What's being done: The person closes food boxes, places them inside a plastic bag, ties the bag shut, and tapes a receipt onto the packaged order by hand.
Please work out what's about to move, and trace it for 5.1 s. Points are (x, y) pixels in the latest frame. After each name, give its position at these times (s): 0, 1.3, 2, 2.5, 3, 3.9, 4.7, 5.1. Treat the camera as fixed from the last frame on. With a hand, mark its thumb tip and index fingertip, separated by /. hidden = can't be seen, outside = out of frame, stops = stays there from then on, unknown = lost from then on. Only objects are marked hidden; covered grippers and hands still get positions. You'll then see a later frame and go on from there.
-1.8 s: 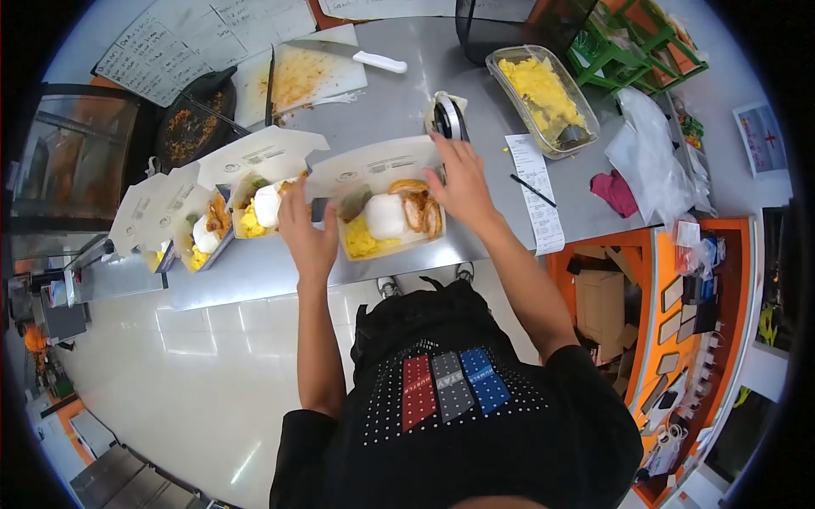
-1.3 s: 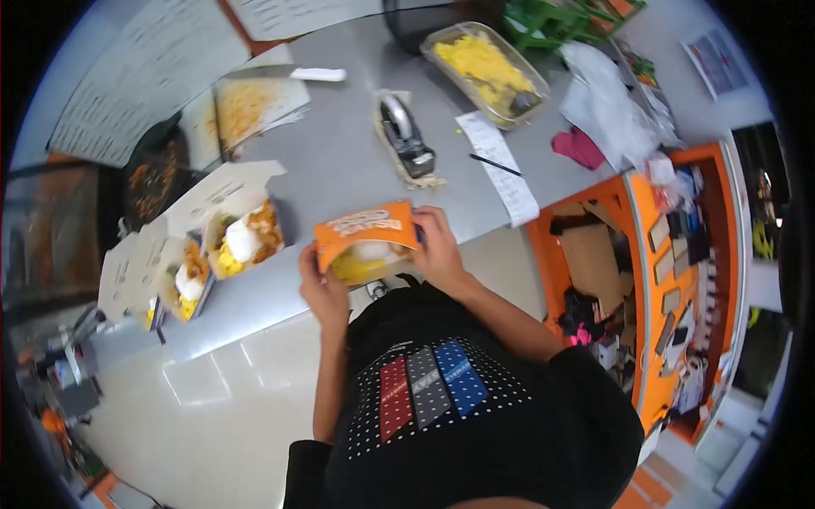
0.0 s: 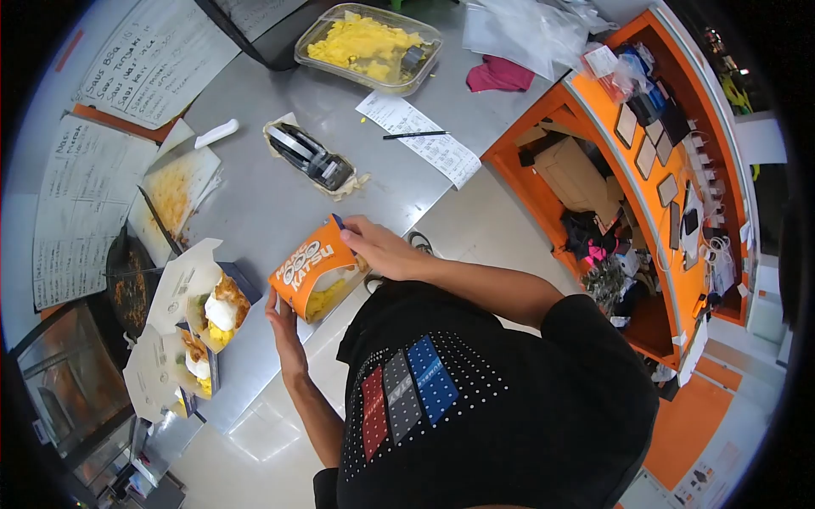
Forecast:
orange Mang Katsu food box: (318, 270) (321, 268) (316, 273) (314, 271) (313, 271) (311, 261) (308, 249) (304, 250)
left hand: (277, 306)/(272, 287) (318, 298)/(308, 271) (334, 308)/(303, 270) (324, 304)/(303, 271) (331, 304)/(319, 272) (327, 293)/(330, 271) (327, 281)/(326, 258) (330, 279)/(325, 260)
right hand: (346, 241)/(346, 230) (354, 284)/(320, 252) (357, 287)/(313, 260) (351, 277)/(313, 267) (357, 285)/(317, 270) (313, 163)/(320, 165) (344, 174)/(346, 172) (350, 238)/(345, 231)

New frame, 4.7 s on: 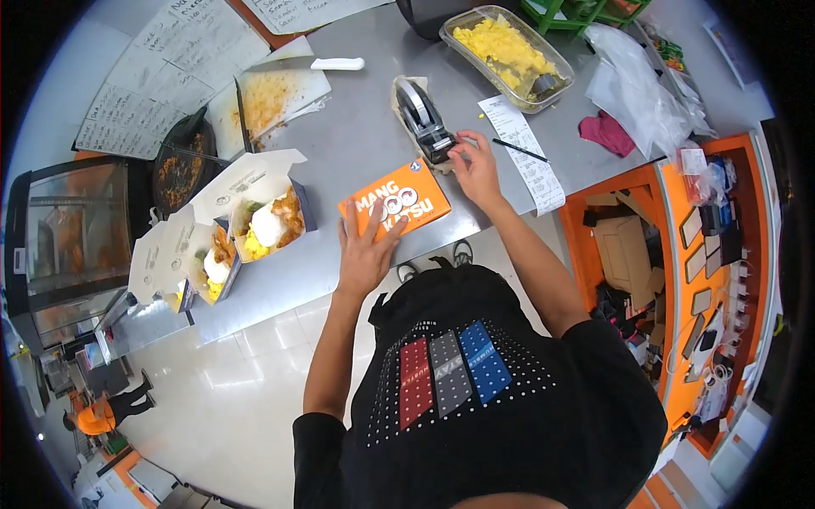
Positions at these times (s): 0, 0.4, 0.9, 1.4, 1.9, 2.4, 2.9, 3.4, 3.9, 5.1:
orange Mang Katsu food box: (266, 220) (266, 220) (266, 220) (266, 220) (266, 220) (266, 220) (265, 253) (294, 254) (292, 257) (299, 258)
left hand: (393, 242)/(404, 220) (398, 241)/(404, 221) (396, 241)/(402, 222) (400, 240)/(405, 226) (404, 240)/(405, 223) (247, 259)/(240, 256) (213, 249)/(201, 242) (266, 267)/(261, 260) (258, 270)/(247, 245) (274, 274)/(267, 254)
right hand: (451, 155)/(453, 153) (437, 212)/(435, 204) (410, 234)/(429, 232) (414, 234)/(436, 234) (436, 229)/(428, 208) (314, 215)/(315, 201) (310, 218)/(318, 181) (337, 263)/(332, 244) (341, 265)/(339, 242) (333, 261)/(346, 238)

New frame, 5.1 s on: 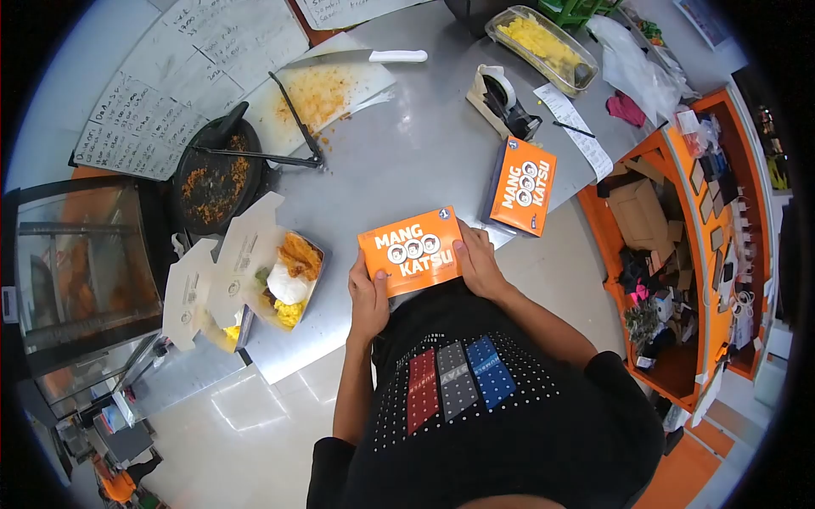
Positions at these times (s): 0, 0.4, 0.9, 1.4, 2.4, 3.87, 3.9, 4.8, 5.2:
orange Mang Katsu food box: (523, 186) (523, 186) (523, 186) (523, 186) (527, 183) (443, 156) stops
orange Mang Katsu food box: (411, 251) (408, 252) (414, 250) (415, 247) (399, 221) (405, 245) stops
left hand: (380, 275)/(362, 255) (381, 272)/(368, 242) (406, 293)/(384, 237) (398, 284)/(386, 243) (396, 260)/(406, 237) (425, 278)/(429, 252) (425, 278)/(429, 252) (425, 277)/(424, 252) (420, 277)/(412, 257)
right hand: (458, 245)/(460, 221) (437, 243)/(446, 204) (447, 281)/(421, 233) (447, 270)/(420, 252) (502, 193)/(509, 156) (524, 110)/(522, 118) (525, 108)/(522, 115) (517, 185)/(513, 183) (433, 272)/(444, 252)

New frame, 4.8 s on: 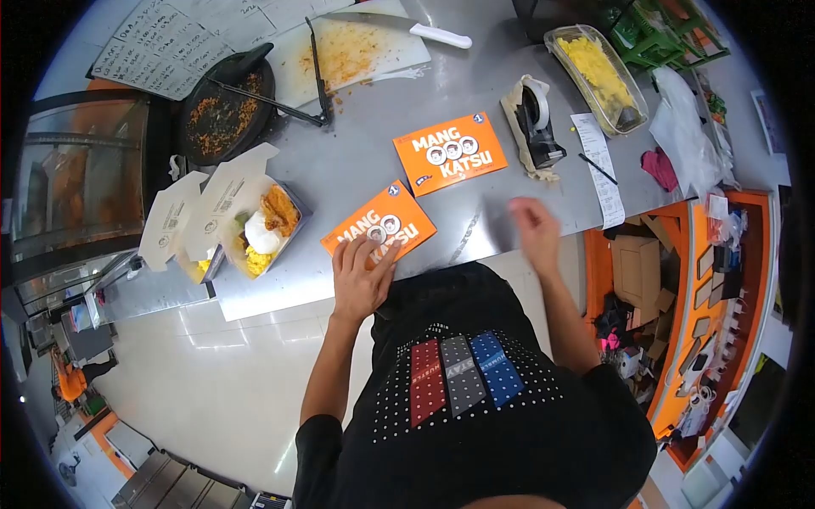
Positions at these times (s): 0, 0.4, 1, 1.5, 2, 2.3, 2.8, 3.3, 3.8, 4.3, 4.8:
orange Mang Katsu food box: (379, 229) (378, 229) (382, 227) (386, 225) (459, 134) stops
orange Mang Katsu food box: (259, 225) (259, 225) (259, 225) (259, 225) (259, 225) (259, 225) (266, 228) (312, 243) (323, 242) (324, 250) (325, 250)
left hand: (392, 268)/(397, 244) (388, 266)/(383, 246) (387, 271)/(387, 256) (392, 259)/(378, 205) (462, 177)/(466, 107) (437, 173)/(402, 118) (254, 269)/(243, 259) (250, 233)/(226, 219) (280, 254)/(275, 247) (286, 266)/(273, 239) (285, 262)/(279, 236)
right hand: (514, 208)/(512, 203) (401, 266)/(417, 250) (401, 264)/(419, 257) (481, 230)/(496, 235) (506, 204)/(517, 208) (470, 234)/(481, 235) (315, 247)/(310, 233) (344, 199)/(346, 177) (363, 250)/(367, 243) (364, 255)/(365, 233) (372, 260)/(366, 238)

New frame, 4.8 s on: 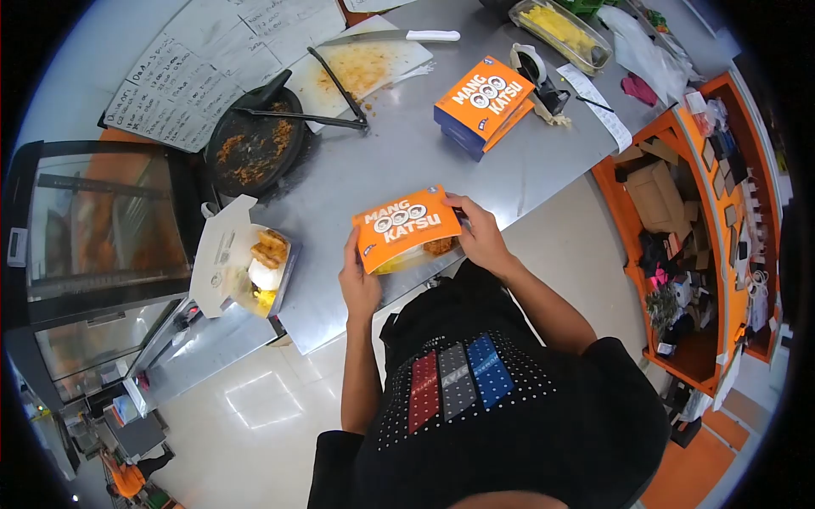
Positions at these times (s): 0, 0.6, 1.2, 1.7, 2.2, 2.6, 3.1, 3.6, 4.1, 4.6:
orange Mang Katsu food box: (406, 229) (408, 227) (407, 227) (411, 230) (403, 229) (410, 225) (423, 213) stops
left hand: (369, 252)/(356, 227) (373, 252)/(357, 224) (381, 252)/(360, 232) (407, 266)/(392, 218) (395, 263)/(394, 220) (420, 265)/(415, 227) (437, 244)/(442, 220) (443, 235)/(449, 211) (442, 234)/(445, 211) (442, 236)/(439, 209)
right hand: (457, 221)/(447, 199) (457, 219)/(448, 196) (450, 230)/(449, 203) (443, 256)/(423, 213) (437, 248)/(412, 231) (452, 247)/(429, 238) (557, 90)/(559, 84) (560, 86)/(556, 89) (564, 112)/(564, 113) (571, 119)/(571, 118)

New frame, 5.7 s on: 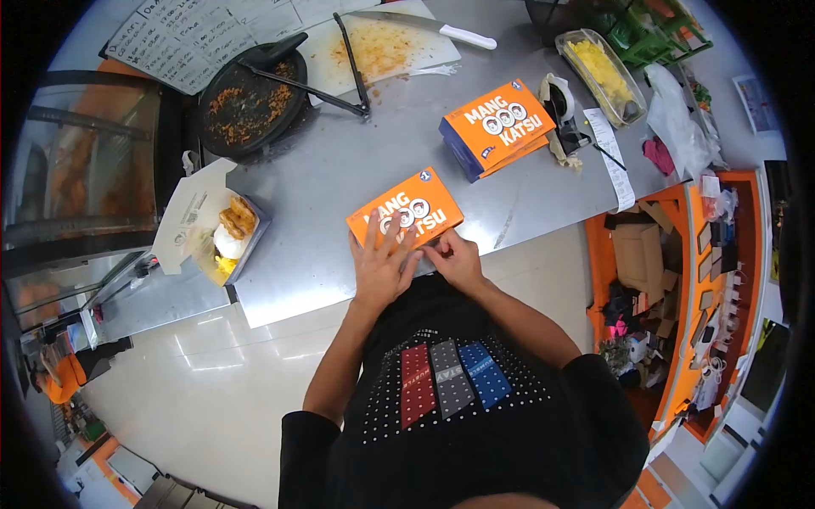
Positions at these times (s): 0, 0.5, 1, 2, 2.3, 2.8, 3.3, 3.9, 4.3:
orange Mang Katsu food box: (405, 214) (399, 198) (394, 174) stops
orange Mang Katsu food box: (222, 233) (222, 233) (221, 235) (282, 268) (276, 267) (284, 269) (289, 267) (289, 274) (283, 267)
left hand: (416, 253)/(414, 229) (324, 242)/(299, 227) (225, 286)/(217, 275) (252, 286)/(243, 286) (236, 285)/(233, 279) (261, 297)/(239, 274) (258, 296)/(245, 275) (295, 308)/(270, 264) (289, 299)/(267, 263)
right hand: (425, 249)/(443, 250) (424, 225)/(416, 205) (279, 248)/(259, 231) (330, 260)/(315, 245) (304, 256)/(302, 238) (320, 272)/(297, 243) (318, 277)/(309, 243) (309, 302)/(282, 267) (312, 291)/(279, 266)

